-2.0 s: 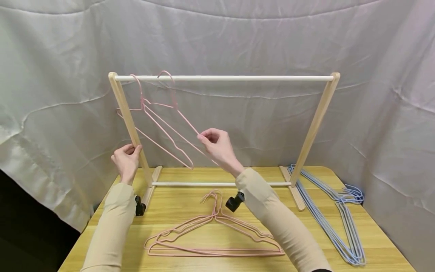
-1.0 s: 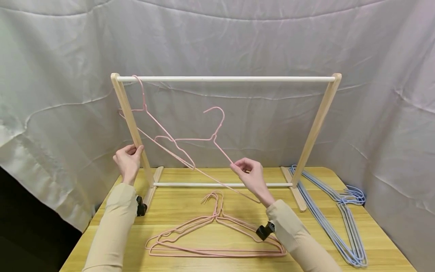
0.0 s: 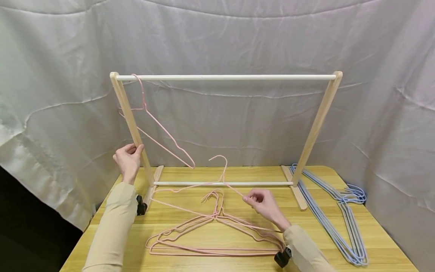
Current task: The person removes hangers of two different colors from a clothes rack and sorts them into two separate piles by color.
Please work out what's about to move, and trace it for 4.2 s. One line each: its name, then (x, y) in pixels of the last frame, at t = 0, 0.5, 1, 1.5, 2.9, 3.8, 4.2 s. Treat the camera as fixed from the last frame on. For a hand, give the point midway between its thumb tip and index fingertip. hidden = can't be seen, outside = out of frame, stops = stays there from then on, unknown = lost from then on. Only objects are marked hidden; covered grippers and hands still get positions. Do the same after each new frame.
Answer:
pink wire hanger: (220, 200) (218, 222) (217, 230) stops
pink wire hanger: (152, 128) (152, 128) (152, 128) (152, 128) (152, 130) (157, 123) (172, 125)
right hand: (246, 201) (245, 217) (243, 224) (242, 209) (170, 137) (177, 132) (195, 139)

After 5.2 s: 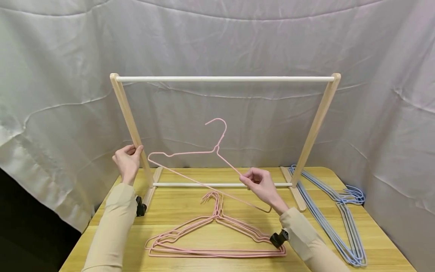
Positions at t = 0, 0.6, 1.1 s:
pink wire hanger: (212, 168) (218, 194) (217, 225)
right hand: (242, 180) (251, 200) (250, 220)

